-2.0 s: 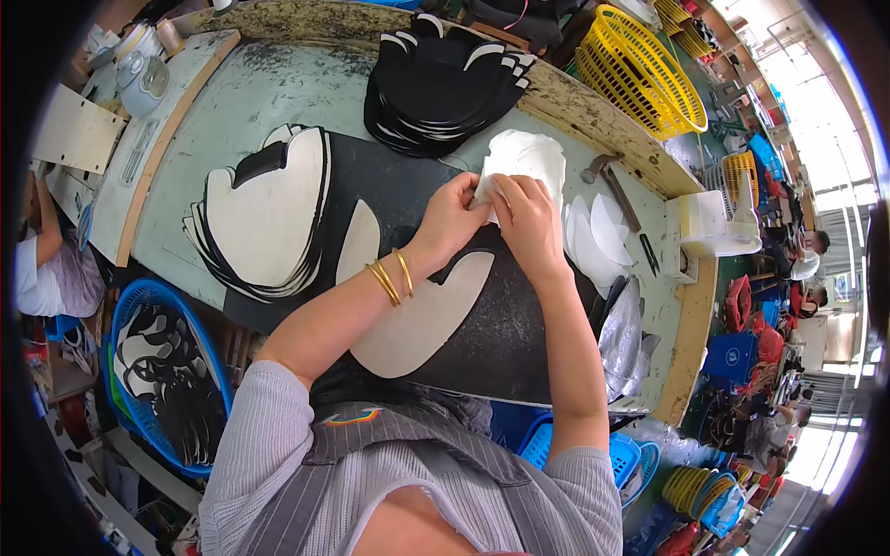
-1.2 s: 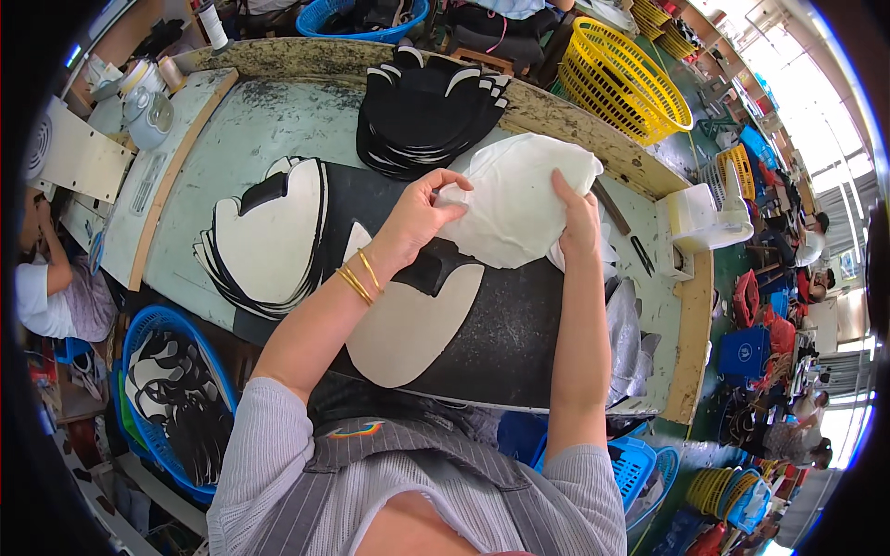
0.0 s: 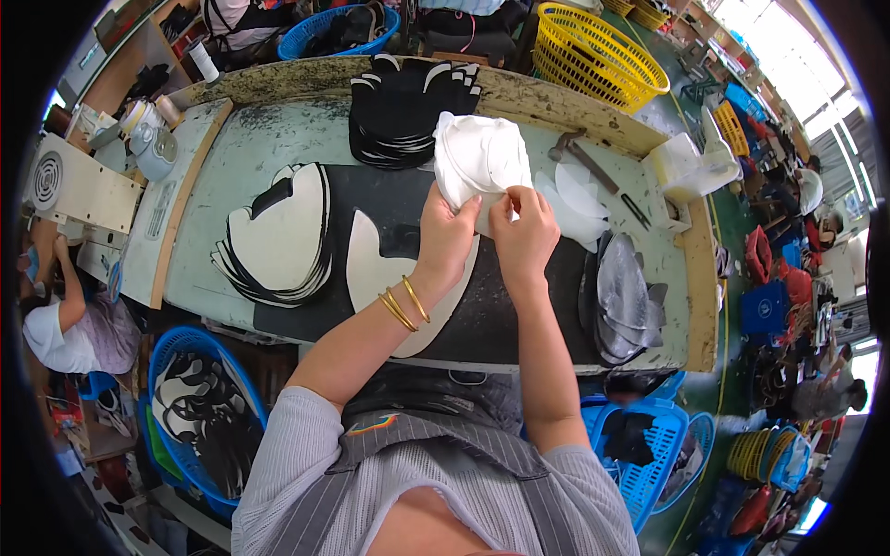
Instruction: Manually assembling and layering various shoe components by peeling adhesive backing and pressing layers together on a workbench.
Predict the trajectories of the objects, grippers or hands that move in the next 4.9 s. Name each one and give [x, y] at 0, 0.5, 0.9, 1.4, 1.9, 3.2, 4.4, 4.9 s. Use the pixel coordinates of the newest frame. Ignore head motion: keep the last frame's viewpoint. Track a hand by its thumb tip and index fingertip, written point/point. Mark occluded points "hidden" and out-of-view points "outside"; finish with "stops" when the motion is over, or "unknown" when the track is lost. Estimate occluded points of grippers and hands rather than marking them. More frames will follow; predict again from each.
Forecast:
thin white adhesive sheet: hidden hidden hidden hidden [648, 176] [353, 251] [387, 264] [400, 298]
left hand: [480, 194]/[471, 171] [479, 186]/[484, 177] [480, 193]/[487, 185] [480, 190]/[483, 176] [468, 161]/[465, 156] [342, 218]/[355, 207] [379, 269]/[382, 256] [412, 307]/[423, 293]
right hand: [505, 200]/[510, 196] [499, 196]/[500, 189] [505, 202]/[509, 199] [524, 184]/[531, 182] [667, 194]/[667, 198] [394, 182]/[399, 187] [401, 304]/[391, 270] [430, 319]/[423, 296]

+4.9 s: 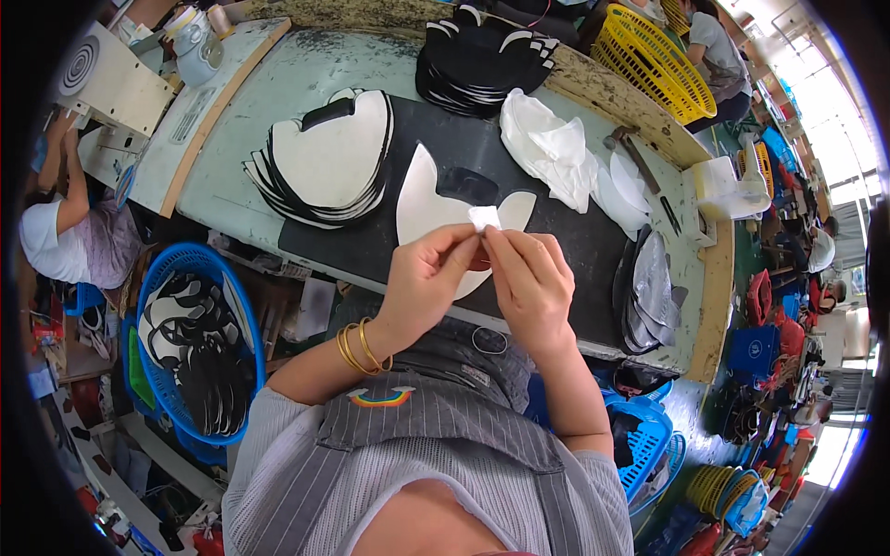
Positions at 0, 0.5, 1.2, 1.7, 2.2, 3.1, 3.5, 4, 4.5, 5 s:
thin white adhesive sheet: [484, 221] [479, 254] [444, 311] [447, 252] [449, 264] [472, 276] [472, 276] hidden hidden hidden
white half-moon toe stiffener: hidden hidden hidden hidden hidden [627, 169] [569, 187] [455, 275] [481, 291] [481, 291]
black shoe lining piece: [651, 285] [651, 285] [651, 285] [651, 285] [651, 285] [651, 285] [651, 285] [651, 285] [651, 285] [610, 221]
left hand: [476, 240]/[488, 230] [497, 252]/[494, 239] [466, 309]/[464, 311] [421, 240]/[417, 231] [423, 267]/[422, 230] [609, 238]/[606, 210] [560, 171]/[567, 170] [422, 260]/[420, 244] [451, 329]/[466, 293] [570, 252]/[577, 239]
right hand: [491, 257]/[497, 228] [506, 256]/[510, 248] [482, 381]/[521, 320] [477, 260]/[477, 256] [462, 275]/[468, 279] [623, 192]/[630, 194] [565, 243]/[579, 210] [495, 275]/[494, 260] [615, 263]/[628, 257] [582, 271]/[593, 261]

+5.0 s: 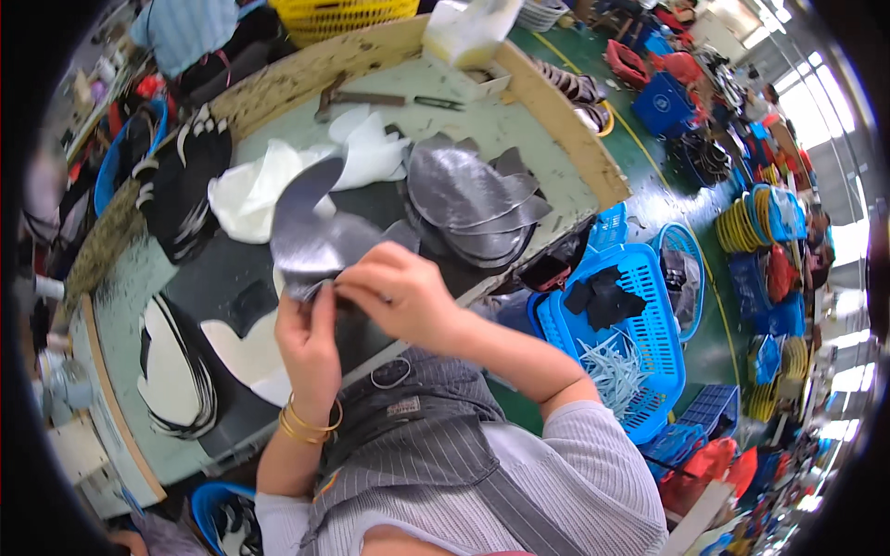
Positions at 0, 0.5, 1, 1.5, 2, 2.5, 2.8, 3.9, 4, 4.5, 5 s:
black shoe lining piece: [320, 234] [347, 306] [257, 358] [244, 371] [280, 326] [268, 356] [228, 354] [296, 366] [299, 388] [314, 384] [293, 342]
clear plastic backing film: hidden hidden hidden [319, 342] [280, 314] [272, 350] [262, 356] hidden hidden hidden hidden
left hand: [324, 292]/[322, 271] [249, 341]/[253, 323] [250, 359]/[254, 342] [296, 368]/[281, 384] [269, 342]/[284, 337] [222, 351]/[228, 340] [233, 349]/[236, 346] [302, 385]/[305, 371] [371, 419]/[356, 404] [269, 386]/[274, 372] [255, 352]/[247, 350]
right hand: [348, 295]/[345, 279] [282, 361]/[274, 343] [272, 339]/[275, 337] [307, 310]/[309, 305] [302, 366]/[297, 365] [322, 357]/[284, 340] [300, 387]/[276, 347] [486, 357]/[493, 329] [415, 378]/[379, 400] [345, 336]/[322, 342] [319, 318]/[312, 306]

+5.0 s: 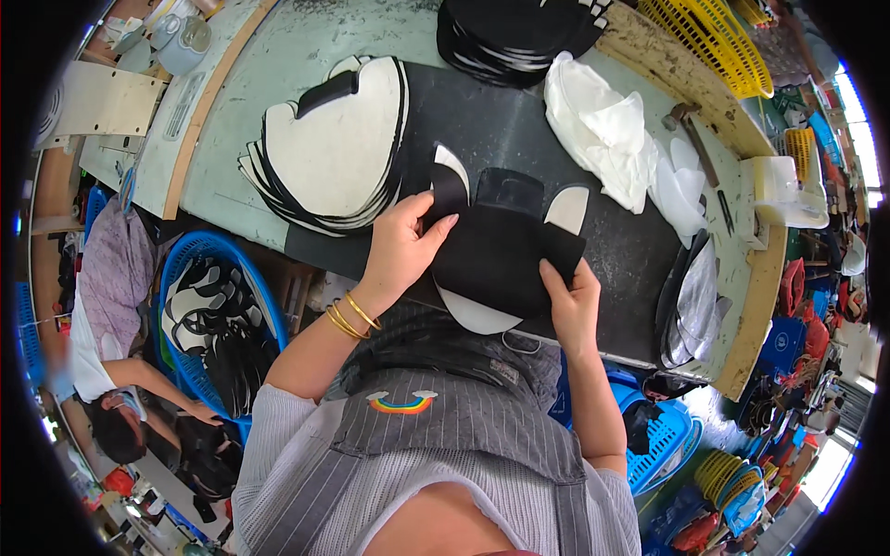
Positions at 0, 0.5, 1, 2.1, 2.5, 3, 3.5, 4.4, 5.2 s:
black shoe lining piece: [501, 254] [498, 259] [504, 259] [523, 258] [516, 271] [518, 269] [500, 261] stops
left hand: [454, 222]/[444, 209] [452, 222]/[443, 189] [504, 328]/[504, 277] [476, 280]/[489, 261] [454, 302]/[483, 291] [469, 303]/[483, 287] [484, 224]/[497, 186] [469, 226]/[467, 176] [223, 128]/[232, 124]
right hand: [543, 263]/[543, 245] [540, 264]/[541, 246] [566, 235]/[572, 227] [546, 308]/[532, 276] [548, 314]/[531, 304] [532, 323]/[524, 303] [486, 275]/[471, 252] [524, 216]/[543, 163] [338, 200]/[358, 161]

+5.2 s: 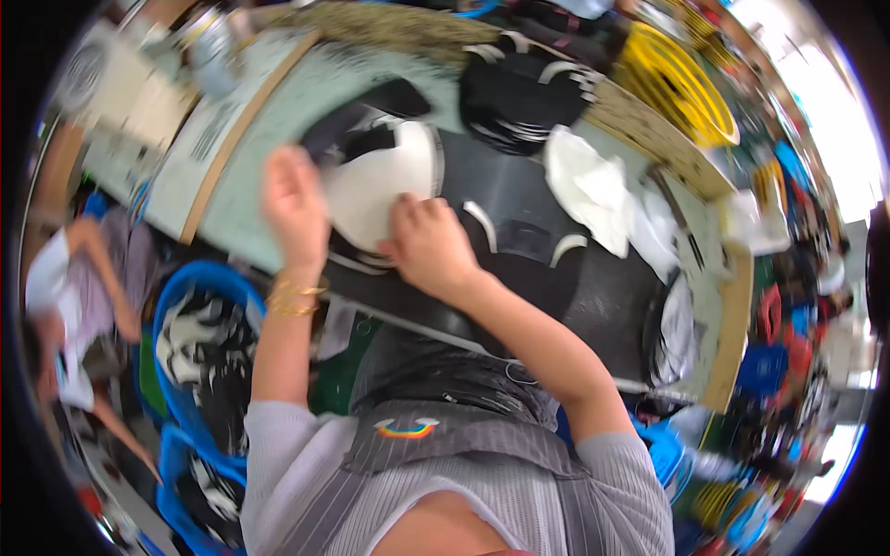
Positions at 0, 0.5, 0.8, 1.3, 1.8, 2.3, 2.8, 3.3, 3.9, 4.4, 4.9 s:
cream shoe upper with black tongue: [378, 188] [531, 280] [539, 287] stops
thin white adhesive sheet: hidden hidden [620, 187] [619, 183] [650, 187] [580, 165] [615, 299] [537, 355] [551, 356] [545, 332] [531, 321]
thin white adhesive sheet: hidden hidden hidden hidden [629, 190] [683, 234] [583, 175] stops
left hand: [298, 158]/[304, 156] [528, 345]/[533, 318] [591, 234]/[586, 228] [568, 178]/[562, 168] [631, 179]/[628, 181] [541, 157]/[529, 149] [601, 274]/[608, 268] [535, 314]/[531, 308] [555, 316]/[553, 314] [541, 294]/[539, 284] [497, 298]/[496, 294]
right hand: [384, 244]/[403, 212] [631, 216]/[634, 212] [614, 200]/[617, 200] [598, 207]/[599, 207] [665, 204]/[659, 198] [712, 256]/[709, 244] [622, 296]/[638, 265] [560, 315]/[565, 312] [565, 326]/[565, 322] [555, 329]/[559, 324] [567, 320]/[566, 301]

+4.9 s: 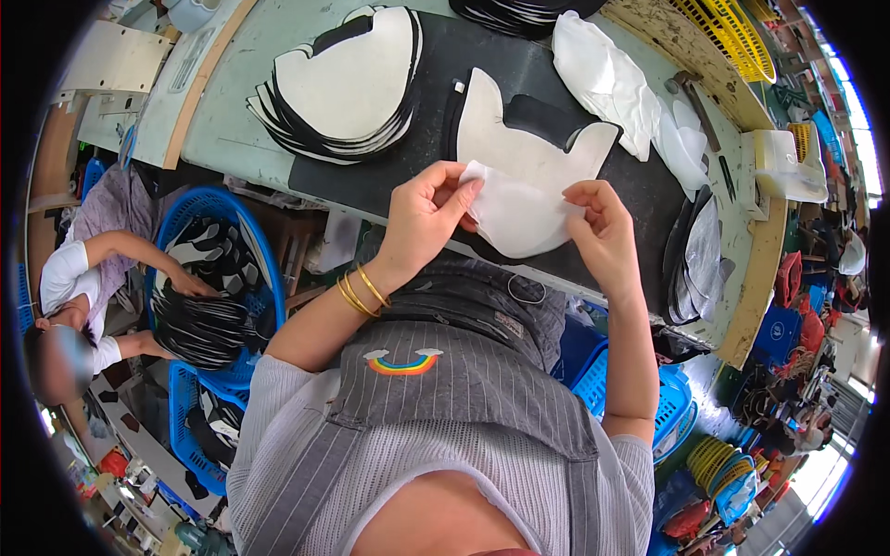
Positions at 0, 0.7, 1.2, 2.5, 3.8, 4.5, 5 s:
white half-moon toe stiffener: hidden hidden hidden [678, 145] [507, 222] [490, 216] [490, 216]
black shoe lining piece: [702, 257] [702, 257] [702, 257] [702, 257] [702, 257] [702, 257] [680, 223]
left hand: [478, 186]/[479, 182] [475, 197]/[482, 164] [508, 298]/[534, 227] [661, 167]/[663, 147] [467, 205]/[473, 169] [475, 294]/[501, 246] [556, 285]/[569, 223]
right hand: [569, 219]/[568, 195] [552, 212]/[561, 187] [559, 215]/[576, 189] [669, 162]/[678, 161] [536, 236]/[547, 200] [625, 227]/[630, 217] [670, 262]/[674, 260]

